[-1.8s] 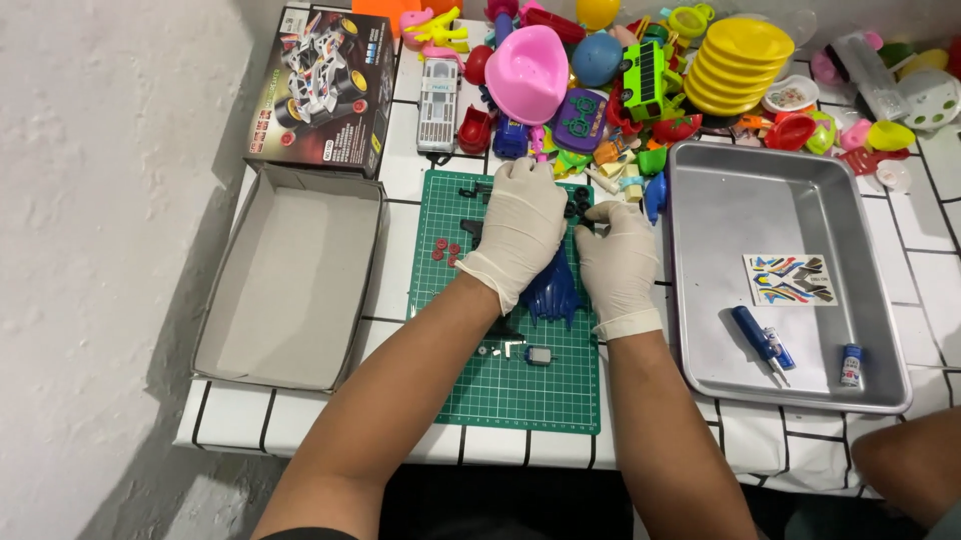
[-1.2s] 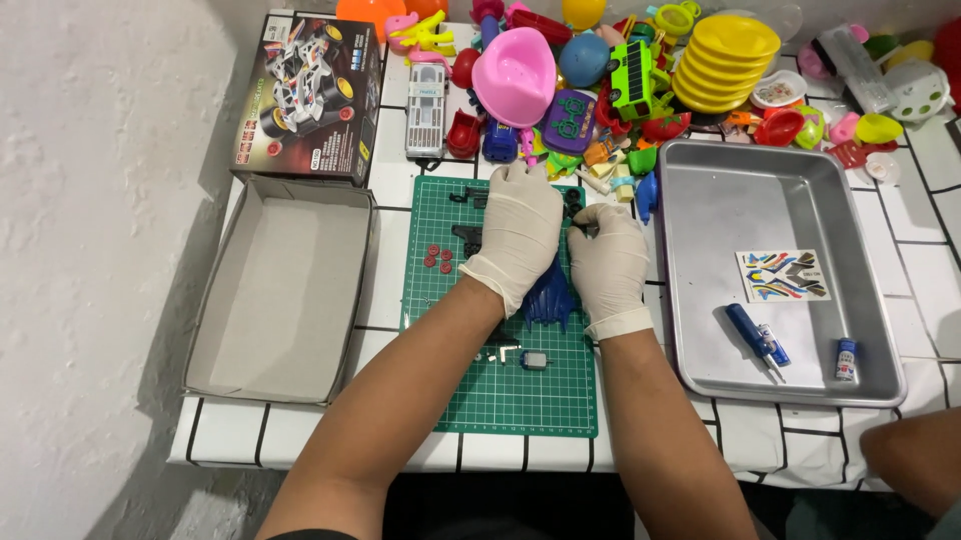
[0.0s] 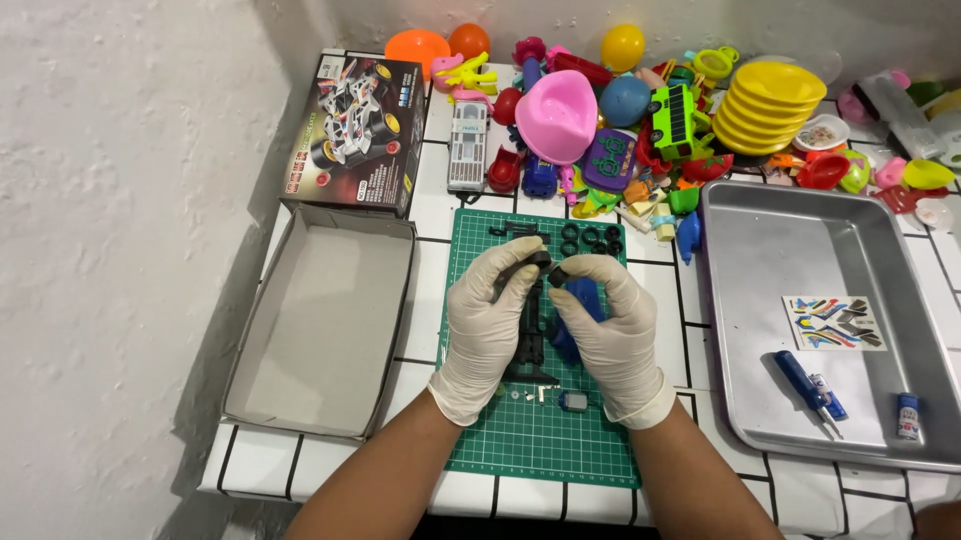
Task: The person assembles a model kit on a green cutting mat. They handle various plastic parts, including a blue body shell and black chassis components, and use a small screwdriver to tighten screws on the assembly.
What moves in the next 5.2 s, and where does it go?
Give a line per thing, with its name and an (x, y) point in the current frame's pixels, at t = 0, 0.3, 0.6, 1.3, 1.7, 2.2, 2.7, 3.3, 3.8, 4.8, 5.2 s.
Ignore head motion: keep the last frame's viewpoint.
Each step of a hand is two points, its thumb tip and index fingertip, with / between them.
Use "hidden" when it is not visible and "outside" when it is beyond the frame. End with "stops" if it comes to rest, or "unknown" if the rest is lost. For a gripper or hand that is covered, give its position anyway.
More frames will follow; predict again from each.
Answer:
black rubber tire: (541, 260) (546, 264) (548, 266) (549, 267) (552, 274) (554, 269) (555, 273) (554, 274) (556, 274) (547, 272) (559, 268)
left hand: (535, 262)/(534, 240) (542, 267)/(541, 246) (543, 269)/(543, 250) (545, 269)/(544, 253) (546, 272)/(550, 255) (551, 278)/(549, 251) (551, 277)/(550, 255) (553, 276)/(552, 257) (549, 275)/(551, 258) (542, 269)/(542, 250) (540, 268)/(543, 252)

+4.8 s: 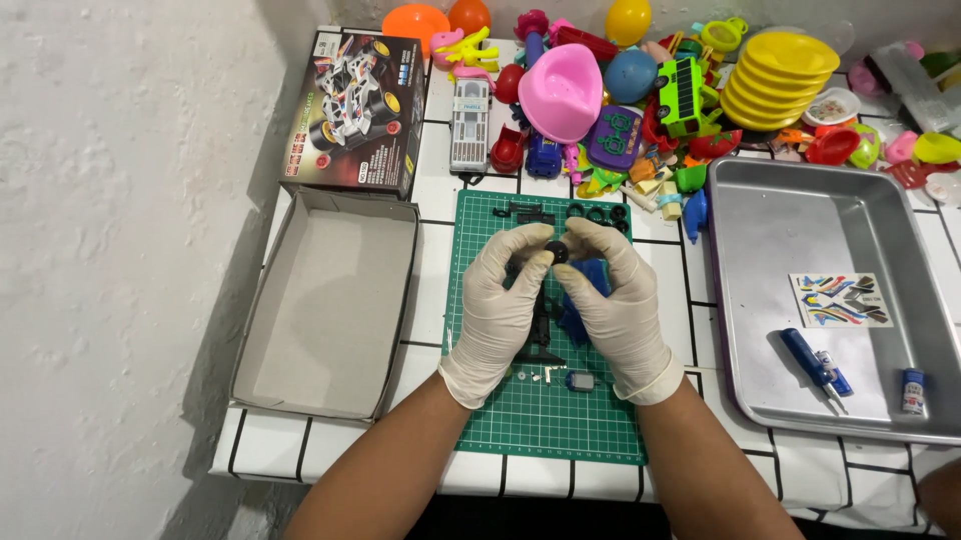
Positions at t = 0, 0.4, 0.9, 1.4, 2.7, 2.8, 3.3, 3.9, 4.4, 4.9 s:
black rubber tire: (556, 252) (568, 247) (625, 241) (616, 247) hidden hidden hidden hidden hidden hidden
black wheel hub: (556, 252) (568, 247) (625, 241) (616, 247) hidden hidden hidden hidden hidden hidden
black wheel hub: (603, 229) (603, 229) (603, 229) (603, 229) (621, 236) (621, 235) (617, 235) (573, 240) stops
left hand: (551, 248)/(551, 230) (549, 247)/(552, 231) (544, 253)/(547, 240) (555, 258)/(555, 248) (577, 242)/(575, 232) (576, 240)/(574, 232) (581, 241)/(588, 208) (561, 244)/(562, 211) (563, 241)/(572, 214) (564, 241)/(573, 217)
right hand: (552, 262)/(570, 224) (568, 256)/(583, 228) (620, 248)/(630, 235) (615, 257)/(620, 241) (606, 238)/(615, 226) (606, 238)/(616, 226) (603, 239)/(613, 226) (568, 245)/(581, 216) (571, 248)/(585, 224) (571, 247)/(586, 226)

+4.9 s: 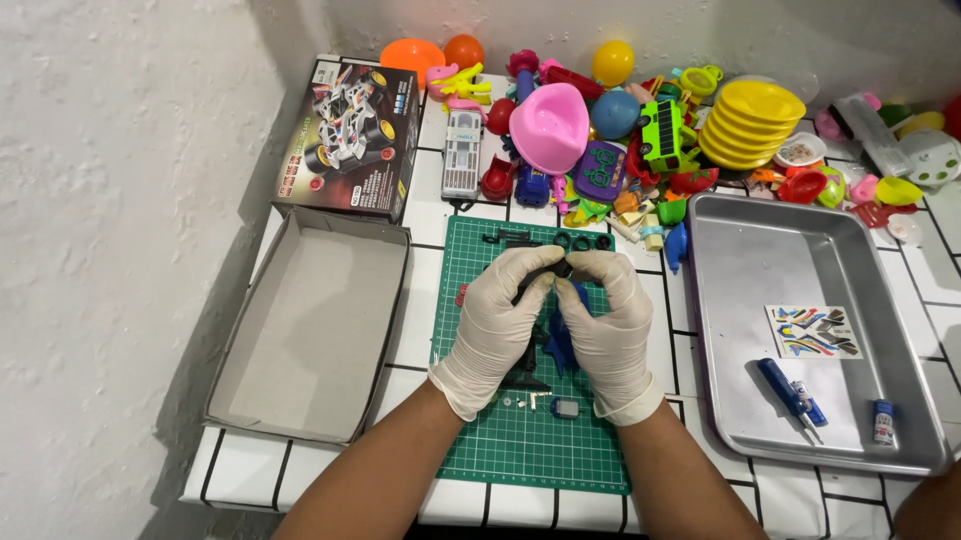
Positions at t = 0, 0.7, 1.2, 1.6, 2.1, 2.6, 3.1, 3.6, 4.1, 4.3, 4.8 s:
black rubber tire: (560, 268) (562, 267) (563, 271) (563, 272) (563, 275) (559, 268) (561, 271) (622, 267) (608, 272) stops
black wheel hub: (566, 272) (567, 269) (567, 271) (566, 272) (565, 275) (559, 268) (561, 271) (622, 267) (608, 272) stops
left hand: (552, 271)/(560, 248) (556, 273)/(555, 237) (555, 273)/(560, 247) (553, 272)/(562, 250) (554, 273)/(562, 253) (547, 266)/(557, 246) (555, 272)/(555, 250) (537, 268)/(541, 243) (535, 266)/(545, 249) stops
right hand: (558, 276)/(573, 257) (565, 276)/(579, 249) (563, 282)/(578, 256) (564, 282)/(576, 259) (562, 281)/(577, 266) (557, 278)/(572, 259) (560, 278)/(575, 254) (614, 276)/(620, 255) (607, 283)/(606, 260) stops

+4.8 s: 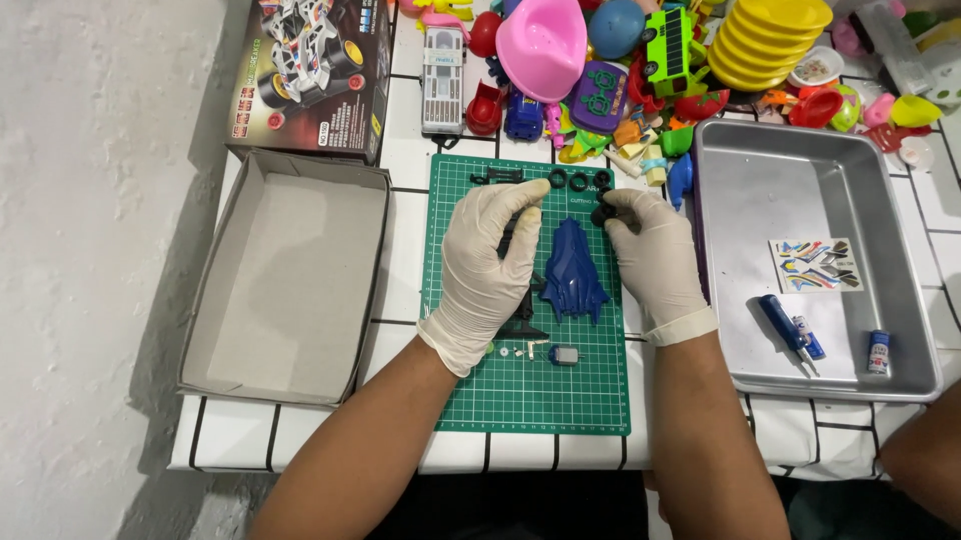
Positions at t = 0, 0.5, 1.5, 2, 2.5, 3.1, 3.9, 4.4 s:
black rubber tire: (578, 181) (578, 181) (587, 183) (591, 179) (564, 193) (566, 207) (562, 216) (565, 221)
black wheel hub: (602, 197) (602, 197) (602, 197) (606, 195) (581, 213) (571, 213) (567, 220) (568, 221)
left hand: (534, 205)/(547, 184) (537, 205)/(549, 186) (574, 194)/(573, 175) (583, 190)/(581, 171) (560, 210)/(564, 175) (559, 219)/(557, 178) (562, 227)/(558, 188) (564, 227)/(564, 194)
right hand: (609, 222)/(606, 197) (619, 222)/(613, 197) (612, 193)/(617, 192) (616, 194)/(618, 191) (594, 203)/(597, 210) (580, 208)/(588, 213) (565, 227)/(582, 198) (564, 229)/(583, 202)

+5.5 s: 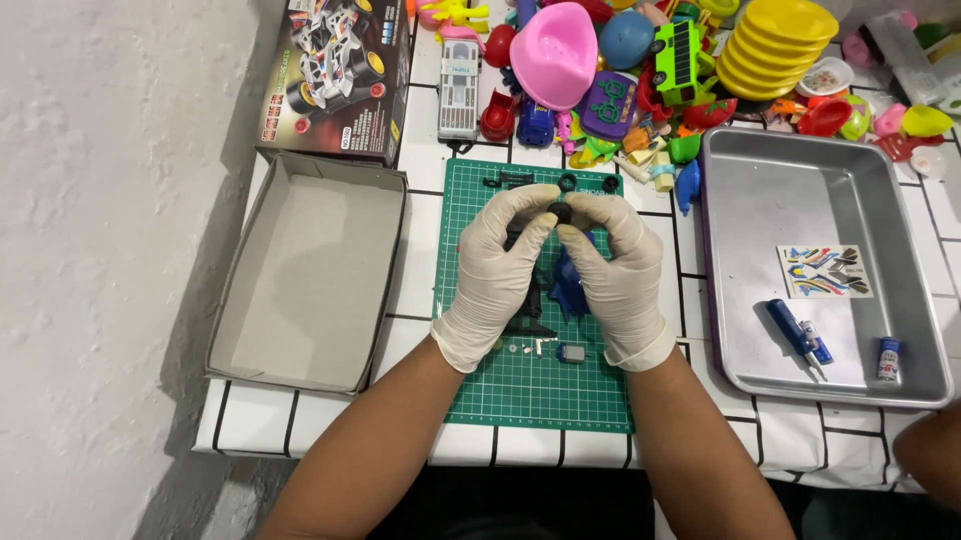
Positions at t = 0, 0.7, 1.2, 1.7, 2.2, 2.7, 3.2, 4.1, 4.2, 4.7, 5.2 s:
black rubber tire: (560, 213) (634, 186) (619, 210) stops
black wheel hub: (560, 213) (634, 186) (619, 210) stops
left hand: (556, 210)/(555, 187) (547, 207)/(552, 183) (543, 208)/(553, 184) (562, 222)/(570, 197) (721, 432)/(737, 355) outside/(641, 345) outside/(715, 464) (410, 301)/(601, 163) (416, 294)/(579, 155) (497, 271)/(706, 172) (638, 209)/(652, 185)
right hand: (558, 223)/(573, 196) (633, 198)/(644, 169) (620, 220)/(617, 192) (630, 213)/(623, 177) (610, 177)/(626, 135) (670, 261)/(707, 202) (881, 478)/(906, 344) outside outside (520, 520)/(525, 518) (657, 224)/(655, 214)

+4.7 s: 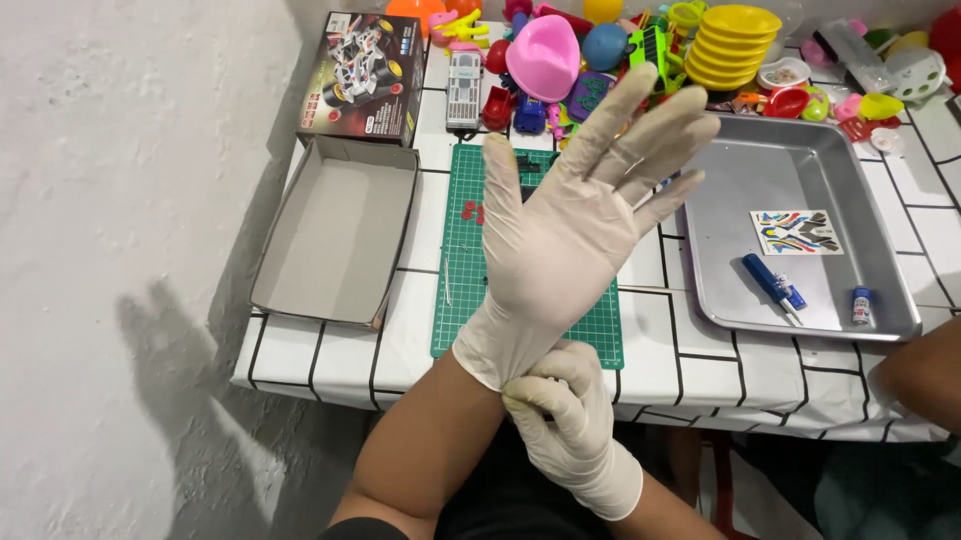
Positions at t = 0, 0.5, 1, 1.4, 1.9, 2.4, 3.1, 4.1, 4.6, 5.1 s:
black rubber tire: (558, 160) (558, 160) (562, 159) (564, 158) (572, 129) (547, 148) (548, 149) (552, 152) stops
black wheel hub: (597, 161) (597, 161) (596, 160) (595, 159) (623, 133) (578, 148) (556, 157) stops
left hand: (483, 137)/(634, 72) (601, 133)/(610, 112) (573, 158)/(568, 142) (563, 165)/(556, 152) (574, 139)/(577, 116) (550, 158)/(552, 124) (541, 154)/(541, 132) (547, 150)/(548, 132) (553, 153)/(552, 128) (554, 155)/(553, 133)
right hand: (513, 389)/(516, 382) (626, 163)/(623, 152) (597, 154)/(600, 147) (592, 158)/(595, 158) (601, 131)/(607, 116) (578, 154)/(585, 126) (551, 165)/(566, 142) (559, 168)/(574, 153) (562, 166)/(572, 145) (560, 170)/(571, 157)

